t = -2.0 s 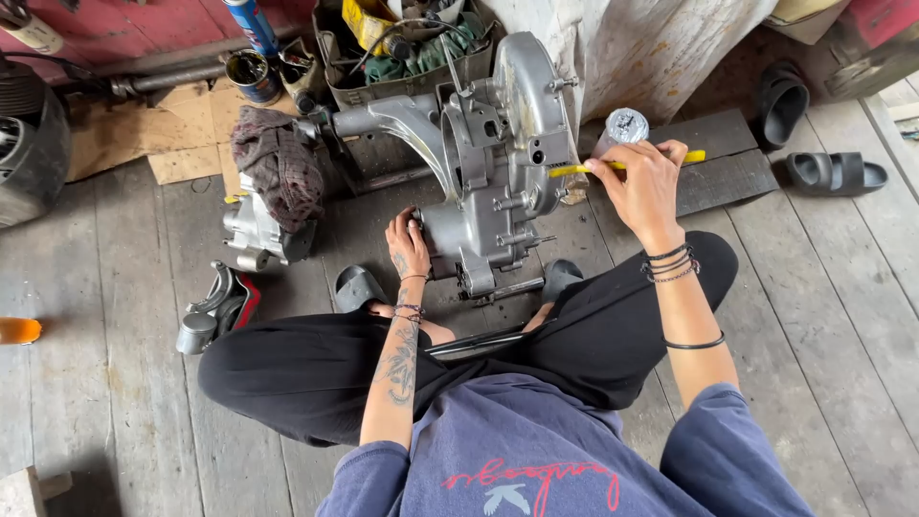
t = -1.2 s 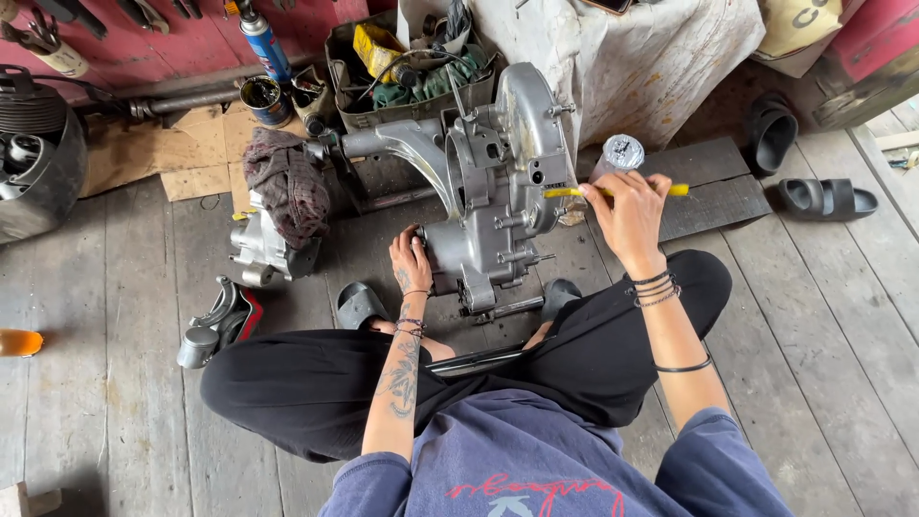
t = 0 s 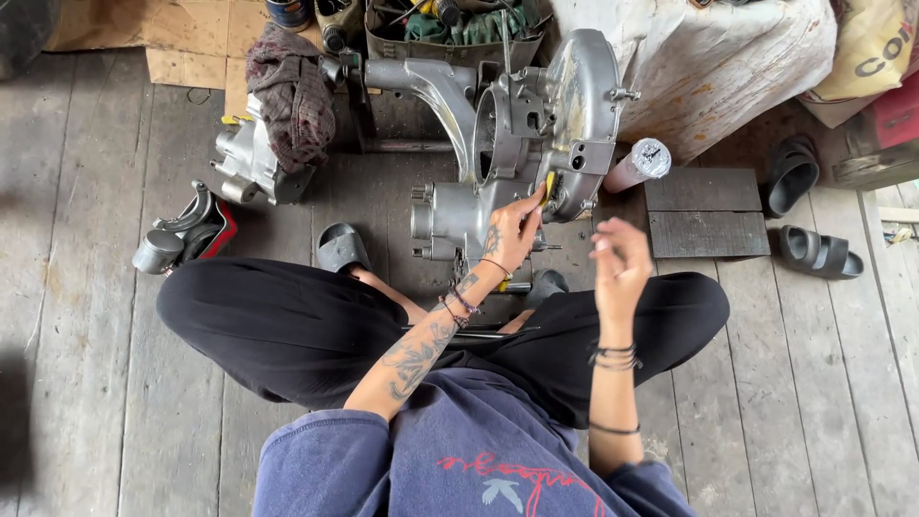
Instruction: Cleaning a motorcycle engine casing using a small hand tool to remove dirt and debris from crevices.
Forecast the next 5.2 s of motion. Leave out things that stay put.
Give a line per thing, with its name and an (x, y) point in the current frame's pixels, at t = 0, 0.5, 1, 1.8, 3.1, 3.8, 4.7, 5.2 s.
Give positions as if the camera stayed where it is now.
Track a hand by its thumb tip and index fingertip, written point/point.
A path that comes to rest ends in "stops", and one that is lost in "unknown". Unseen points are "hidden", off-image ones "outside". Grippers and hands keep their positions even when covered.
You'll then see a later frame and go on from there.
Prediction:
yellow-handled wire brush: (527, 230) (530, 231) (528, 231) (528, 224) (528, 220) (526, 223) (547, 214) (556, 221)
left hand: (533, 208)/(544, 183) (539, 208)/(551, 183) (536, 204)/(550, 181) (536, 197)/(547, 174) (535, 195)/(549, 173) (536, 199)/(547, 175) (562, 194)/(558, 197) (567, 193)/(558, 195)
right hand: (602, 239)/(606, 220) (601, 193)/(585, 194) (605, 176)/(592, 183) (601, 179)/(589, 191) stops

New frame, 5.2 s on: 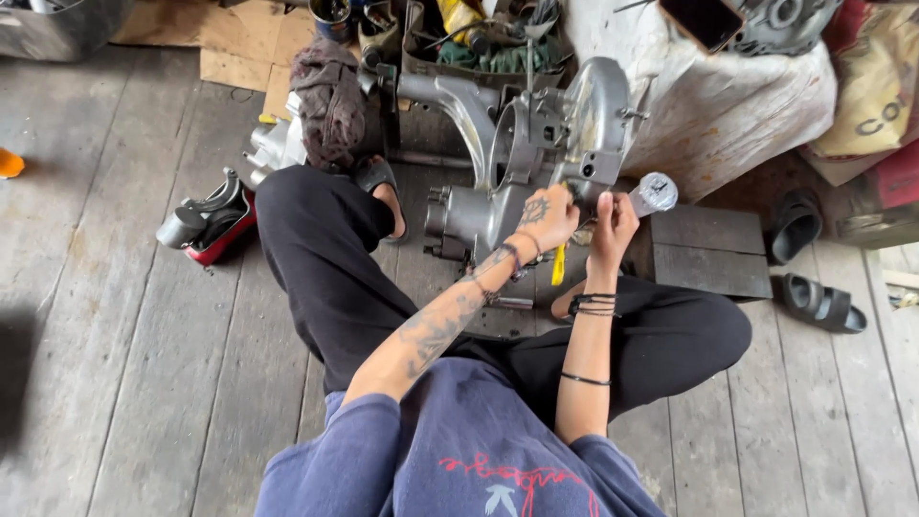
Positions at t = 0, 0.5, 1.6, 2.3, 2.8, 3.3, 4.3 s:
yellow-handled wire brush: (563, 234) (557, 238) (542, 227) (529, 255) stops
left hand: (576, 208)/(567, 210) (570, 210)/(564, 210) (554, 212)/(567, 182) (540, 230)/(548, 215) stops

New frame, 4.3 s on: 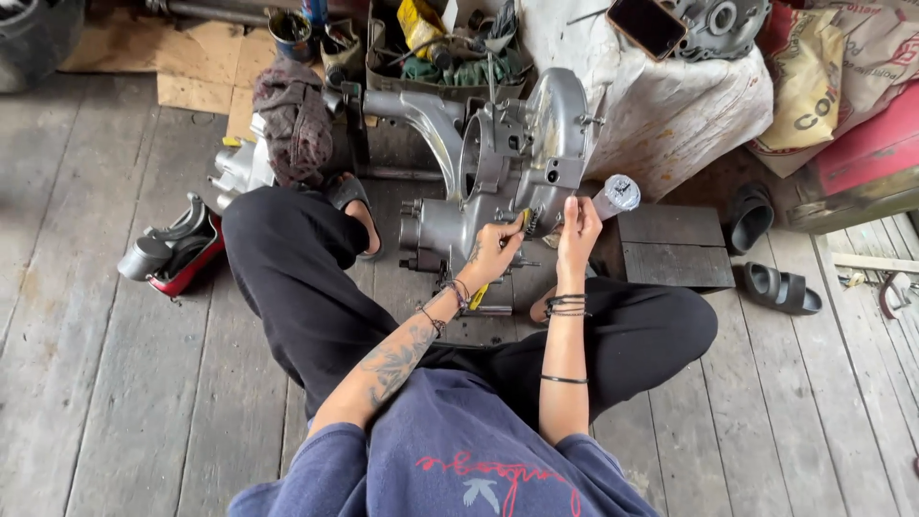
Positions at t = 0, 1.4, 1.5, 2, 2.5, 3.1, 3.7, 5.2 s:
yellow-handled wire brush: (501, 260) (506, 263) (512, 264) (503, 261) (510, 257) (509, 267) (507, 264) (551, 278)
left hand: (519, 235)/(524, 221) (519, 236)/(520, 218) (524, 236)/(526, 217) (520, 236)/(520, 218) (522, 228)/(526, 209) (518, 239)/(517, 217) (519, 241)/(524, 217) (476, 233)/(468, 208)
right hand: (574, 196)/(565, 212) (579, 210)/(574, 210) (580, 208)/(577, 210) (576, 206)/(570, 216) (576, 206)/(570, 220) (572, 203)/(569, 216) (571, 204)/(565, 218) (560, 257)/(542, 266)

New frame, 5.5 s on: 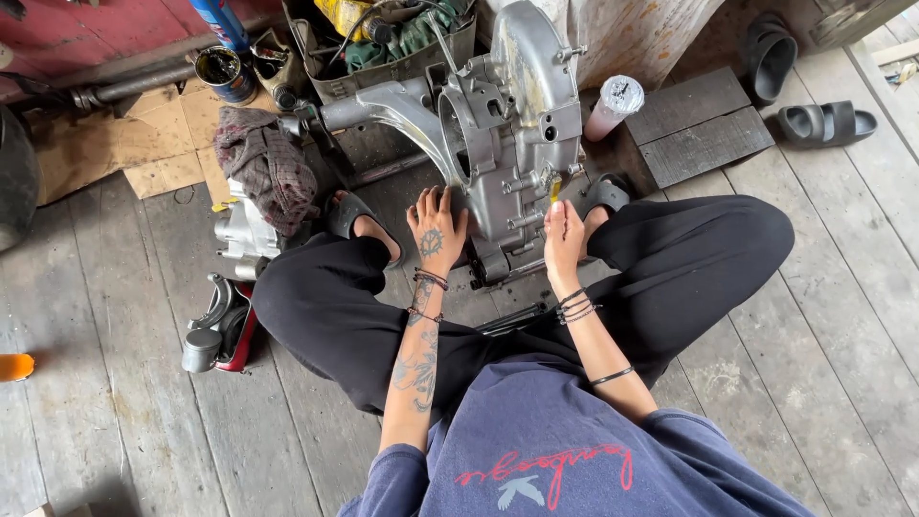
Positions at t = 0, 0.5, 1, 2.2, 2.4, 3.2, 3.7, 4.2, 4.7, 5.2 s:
yellow-handled wire brush: (559, 225) (554, 236) (559, 222) (561, 236) (569, 213) (575, 214) (566, 218) (554, 252) (540, 245) (545, 251)
right hand: (560, 202)/(546, 220) (553, 213)/(543, 235) (557, 200)/(550, 221) (556, 214)/(552, 234) (555, 192)/(560, 216) (564, 198)/(566, 216) (557, 197)/(553, 215) (543, 233)/(535, 237) (538, 218)/(523, 230) (543, 225)/(529, 237)

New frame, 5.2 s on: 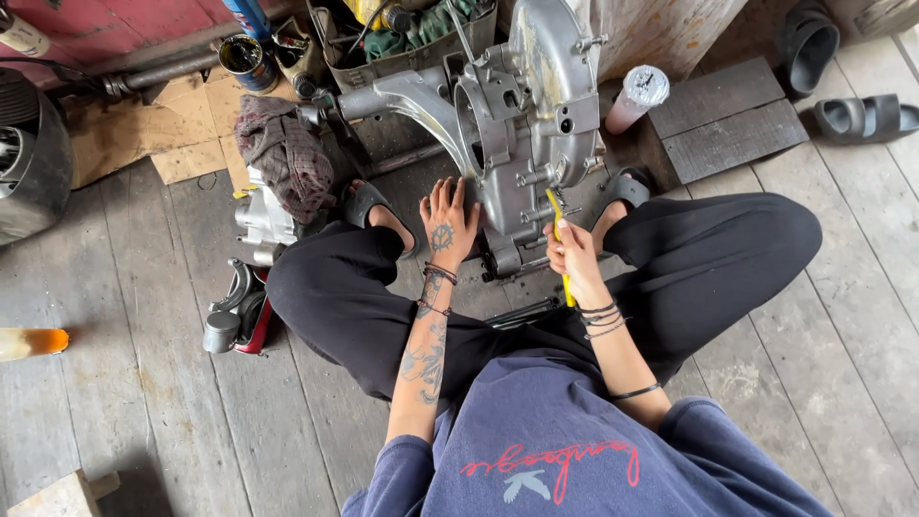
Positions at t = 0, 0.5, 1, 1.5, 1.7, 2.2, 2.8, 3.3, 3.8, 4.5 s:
yellow-handled wire brush: (561, 246) (562, 246) (560, 242) (557, 240) (558, 240) (594, 207) (581, 228) (573, 227) (570, 216) (569, 219)
right hand: (561, 219)/(546, 231) (560, 220)/(542, 230) (559, 215)/(542, 228) (555, 213)/(539, 227) (556, 216)/(539, 228) (571, 202)/(574, 209) (571, 203)/(563, 214) (570, 204)/(559, 220) (579, 191)/(564, 207) (575, 194)/(561, 211)

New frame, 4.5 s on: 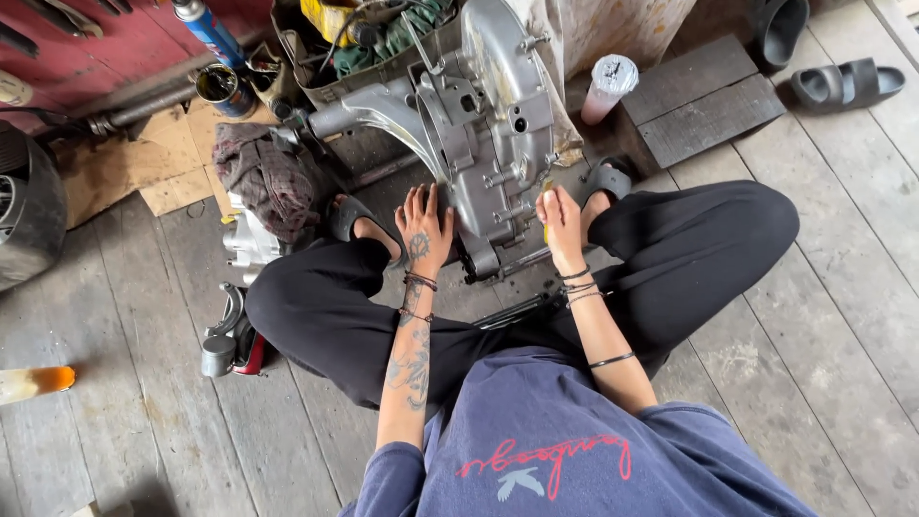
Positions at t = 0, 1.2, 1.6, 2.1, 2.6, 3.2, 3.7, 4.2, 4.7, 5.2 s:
yellow-handled wire brush: (547, 214) (548, 223) (539, 223) (562, 221) (562, 217) (559, 217) (583, 194) (595, 188) stops
right hand: (550, 189)/(538, 207) (544, 201)/(532, 216) (532, 198)/(522, 215) (558, 201)/(547, 210) (551, 188)/(543, 205) (551, 193)/(542, 210) (552, 188)/(559, 192) (549, 190)/(559, 194) (551, 175)/(563, 181) (554, 174)/(562, 181)

